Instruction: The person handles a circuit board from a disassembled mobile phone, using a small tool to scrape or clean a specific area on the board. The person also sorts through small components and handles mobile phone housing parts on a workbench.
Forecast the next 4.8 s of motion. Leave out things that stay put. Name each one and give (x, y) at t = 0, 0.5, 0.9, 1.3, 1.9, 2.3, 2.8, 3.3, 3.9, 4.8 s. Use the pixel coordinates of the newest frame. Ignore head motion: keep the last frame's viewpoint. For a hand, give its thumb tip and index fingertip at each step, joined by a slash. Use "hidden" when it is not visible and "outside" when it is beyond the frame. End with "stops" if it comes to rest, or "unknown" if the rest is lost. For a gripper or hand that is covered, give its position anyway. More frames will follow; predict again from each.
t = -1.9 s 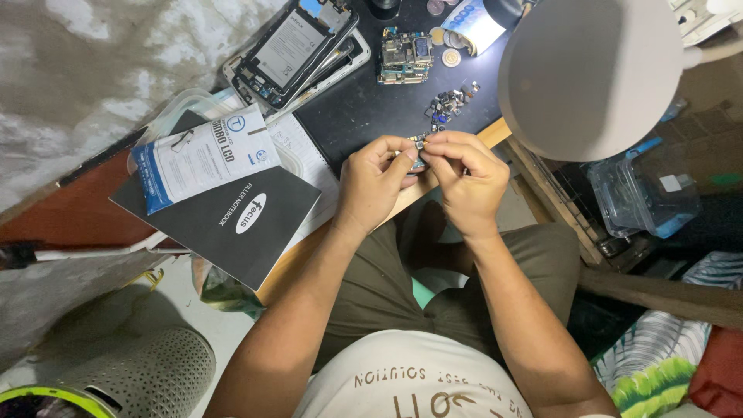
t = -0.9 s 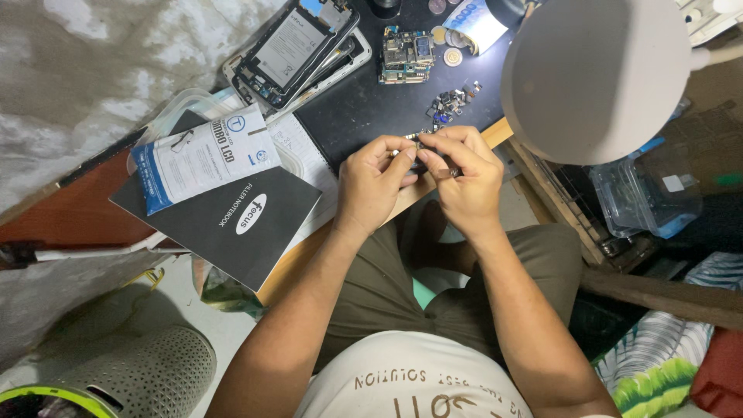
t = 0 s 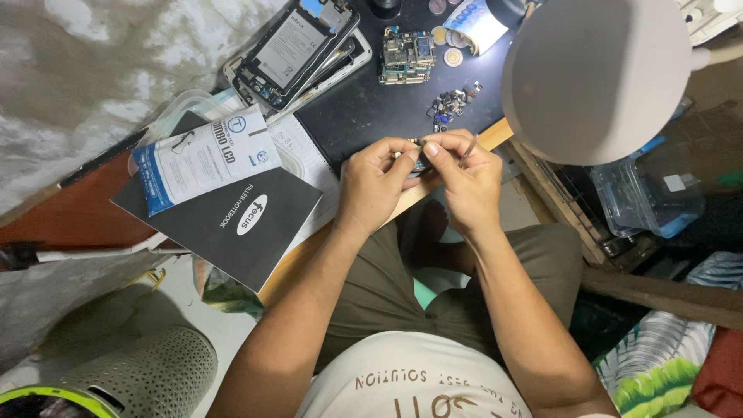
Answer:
small blue phone circuit board: (420, 158) (423, 159) (423, 159) (424, 158) (426, 158) (421, 155) (425, 142) (424, 141) (421, 143) (415, 148)
thin metal scraping tool: (469, 150) (481, 144) (485, 146) (485, 148) (487, 151) (484, 161) hidden hidden hidden (484, 116)
tiny phone component with orange flex tab: hidden hidden hidden hidden hidden hidden hidden hidden (427, 148) (456, 96)
right hand: (431, 148)/(426, 143) (438, 144)/(432, 141) (440, 143)/(433, 138) (441, 140)/(436, 137) (444, 142)/(437, 138) (439, 154)/(437, 140) (427, 158)/(434, 143) (436, 154)/(434, 146) (436, 148)/(433, 145) (465, 109)/(462, 100)

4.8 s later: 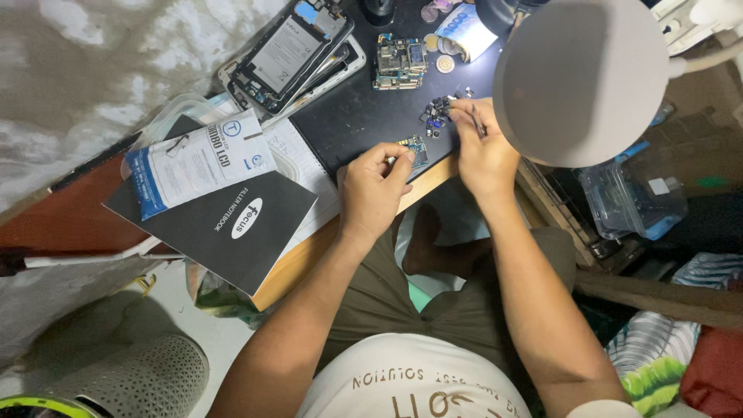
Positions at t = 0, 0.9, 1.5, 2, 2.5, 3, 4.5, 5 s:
small blue phone circuit board: (411, 153) (417, 154) (405, 156) (403, 150) (402, 154) (394, 161) (407, 162) (397, 165)
thin metal scraping tool: (477, 122) (449, 173) (448, 179) (443, 171) (445, 170) (435, 184) (446, 191) (441, 189)
tiny phone component with orange flex tab: (450, 102) (423, 96) stops
left hand: (412, 154)/(412, 156) (401, 152)/(407, 160) (334, 220)/(329, 216) (144, 299)/(140, 288) (200, 270)/(201, 260) (215, 324)/(202, 319) (379, 158)/(397, 155) (375, 159)/(381, 151)
right hand: (459, 115)/(456, 106) (418, 178)/(430, 129) (408, 172)/(431, 128) (410, 167)/(423, 148) (407, 172)/(419, 153) (400, 176)/(412, 158) (413, 178)/(422, 156) (414, 175)/(411, 162)

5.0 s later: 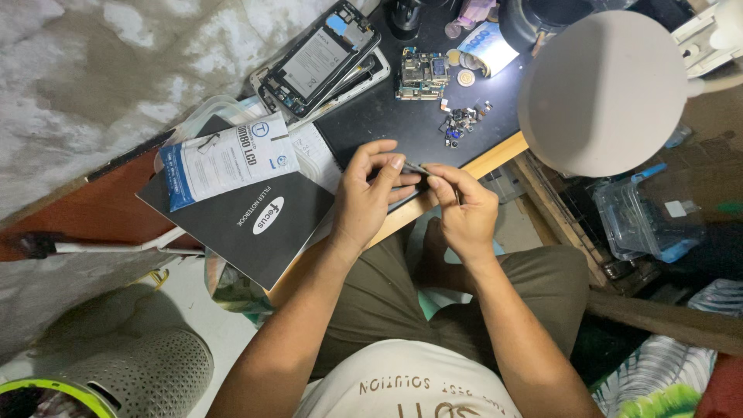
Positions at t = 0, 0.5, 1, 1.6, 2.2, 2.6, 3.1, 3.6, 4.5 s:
small blue phone circuit board: (416, 170) (420, 168) (421, 172) (422, 173) (420, 176) (420, 174) (422, 173) (423, 175) (432, 170)
thin metal scraping tool: (457, 195) (472, 182) (473, 185) (459, 193) (452, 186) (449, 189) (450, 200) (459, 198) (472, 195)
left hand: (396, 162)/(401, 155) (401, 171)/(414, 169) (400, 171)/(413, 166) (415, 181)/(422, 166) (415, 186)/(421, 163) (415, 184)/(420, 163) (411, 182)/(418, 160) (411, 175)/(420, 157) (425, 184)/(413, 171)

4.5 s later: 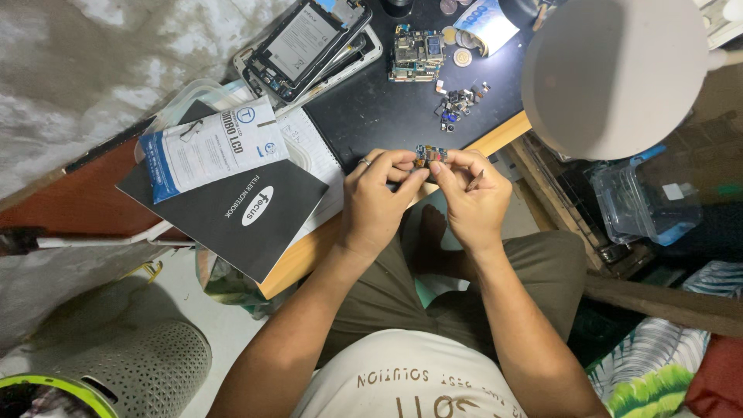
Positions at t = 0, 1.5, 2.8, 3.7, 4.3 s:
small blue phone circuit board: (430, 157) (429, 163) (429, 166) (425, 162) (415, 164)
thin metal scraping tool: (471, 182) (482, 177) (484, 168) stops
left hand: (422, 171)/(410, 158) (416, 169)/(412, 162) (419, 132)/(418, 127) (414, 168)/(409, 147) (397, 166)/(400, 147)

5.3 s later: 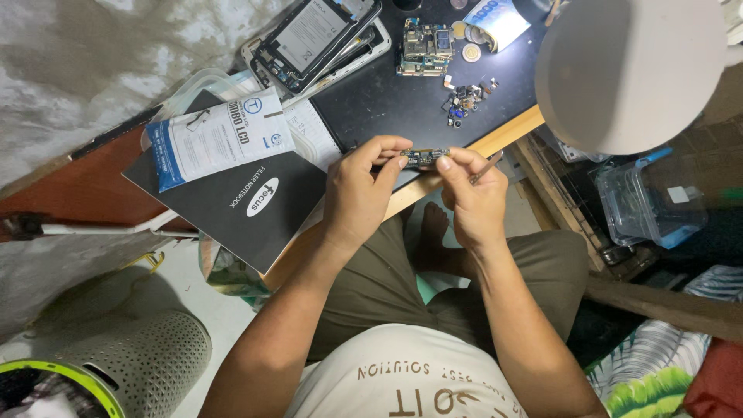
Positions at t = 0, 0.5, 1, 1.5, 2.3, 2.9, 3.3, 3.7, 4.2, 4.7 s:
small blue phone circuit board: (425, 158) (426, 158) (426, 160) (416, 161) (436, 33) (419, 37) stops
thin metal scraping tool: (486, 167) (446, 215) (440, 220) (446, 209) (459, 228) (452, 226) (441, 226) (430, 228) (397, 208) (329, 157)
white and blue LCD packet: (219, 138) (219, 138) (219, 138) (219, 138) (219, 138) (219, 138) (223, 136) (224, 138) (240, 148) (268, 139)
left hand: (403, 158)/(404, 142) (400, 154)/(407, 143) (401, 155)/(408, 143) (401, 154)/(403, 138) (443, 13)/(435, 3) (377, 91)/(377, 63) (230, 183)/(206, 109) (215, 168)/(209, 119) (203, 175)/(213, 117) (226, 163)/(227, 114)
right hand: (446, 162)/(440, 155) (442, 173)/(441, 161) (435, 178)/(436, 164) (434, 172)/(447, 153) (434, 209)/(444, 194) (430, 210)/(436, 197) (414, 210)/(419, 197) (403, 217)/(409, 203) (370, 213)/(367, 195) (304, 168)/(295, 145)

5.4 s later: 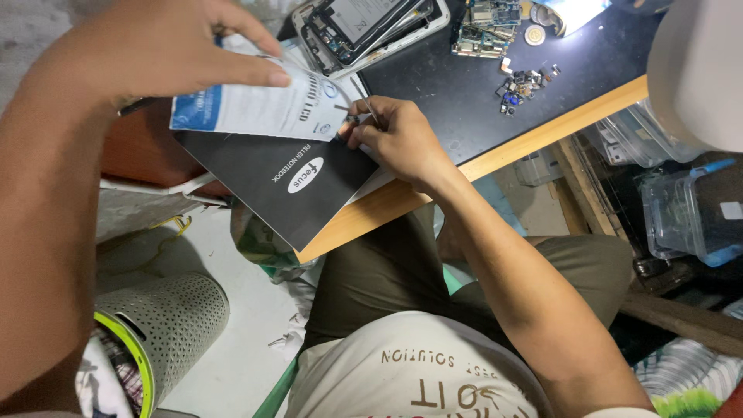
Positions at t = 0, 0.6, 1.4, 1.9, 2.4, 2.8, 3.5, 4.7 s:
thin metal scraping tool: (374, 114) (356, 102) (396, 85) (422, 75) (425, 84) (414, 101) (338, 134) (584, 98)
dark circuit board with copper foil: (348, 125) (344, 116) (368, 101) (385, 95) (385, 96) (391, 94) stops
left hand: (269, 91)/(259, 53) (249, 118)/(251, 95) (243, 103)/(254, 76) (260, 107)/(261, 51) (307, 120)/(306, 88) (359, 200)/(340, 156) (350, 200)/(329, 166) (500, 112)/(489, 115)
right hand: (356, 132)/(349, 115) (339, 146)/(341, 99) (377, 121)/(385, 111) (395, 111)/(409, 108) (391, 127)/(422, 91) (394, 125)/(416, 97) (353, 147)/(358, 131) (549, 99)/(561, 88)

